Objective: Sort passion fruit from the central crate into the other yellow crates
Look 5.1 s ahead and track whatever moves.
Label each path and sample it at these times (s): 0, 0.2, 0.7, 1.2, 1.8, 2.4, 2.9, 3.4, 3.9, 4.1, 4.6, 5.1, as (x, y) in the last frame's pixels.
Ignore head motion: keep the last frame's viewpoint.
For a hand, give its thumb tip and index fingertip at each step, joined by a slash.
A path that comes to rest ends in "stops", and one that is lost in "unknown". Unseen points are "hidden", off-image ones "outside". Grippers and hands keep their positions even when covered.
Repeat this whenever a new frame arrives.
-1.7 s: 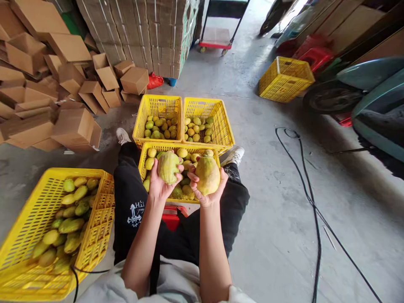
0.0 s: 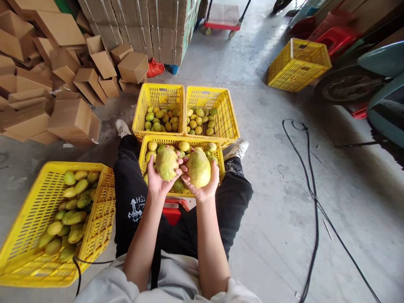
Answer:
large yellow passion fruit: (199, 168) (200, 167) (203, 170) (208, 169) (213, 169) (211, 163) (205, 163) (207, 171) (214, 166) (204, 168) (214, 164) (210, 159)
right hand: (213, 160)/(196, 151) (211, 162)/(198, 150) (214, 159)/(200, 150) (221, 158)/(213, 151) (218, 162)/(218, 150) (224, 158)/(209, 146) (216, 161)/(207, 144) (217, 158)/(204, 150) (225, 156)/(212, 147) (215, 156)/(204, 149) (227, 155)/(211, 144) (224, 156)/(210, 144)

